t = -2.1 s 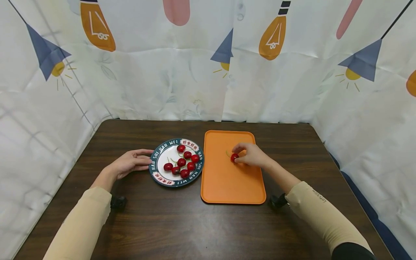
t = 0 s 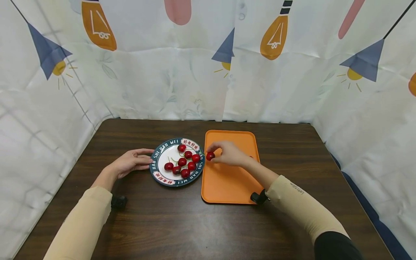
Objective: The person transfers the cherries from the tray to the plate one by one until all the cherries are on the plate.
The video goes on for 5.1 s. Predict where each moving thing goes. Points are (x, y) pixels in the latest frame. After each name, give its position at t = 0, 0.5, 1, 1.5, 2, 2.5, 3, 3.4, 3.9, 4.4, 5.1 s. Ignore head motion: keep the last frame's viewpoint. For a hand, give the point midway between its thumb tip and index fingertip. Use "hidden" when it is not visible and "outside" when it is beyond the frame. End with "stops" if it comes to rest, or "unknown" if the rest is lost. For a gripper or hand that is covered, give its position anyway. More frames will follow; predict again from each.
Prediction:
red cherry: (210, 156) (201, 159) (194, 159) (189, 158) stops
right hand: (202, 158) (193, 161) (186, 161) (181, 160) (176, 160) (181, 158) (193, 156) (205, 155) (220, 154) (234, 155) (243, 160)

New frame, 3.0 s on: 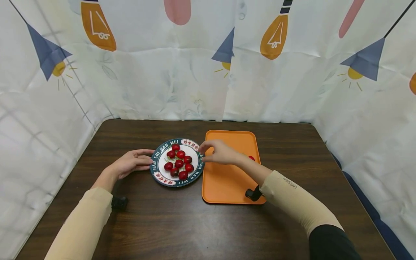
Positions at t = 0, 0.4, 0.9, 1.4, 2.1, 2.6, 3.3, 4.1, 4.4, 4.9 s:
red cherry: (251, 159) hidden hidden hidden (250, 160) (250, 161) (249, 158) (230, 152) (221, 154) (207, 155)
right hand: (194, 156) (206, 155) (221, 155) (234, 155) (244, 160) (243, 162) (243, 160) (223, 154) (214, 156) (199, 158)

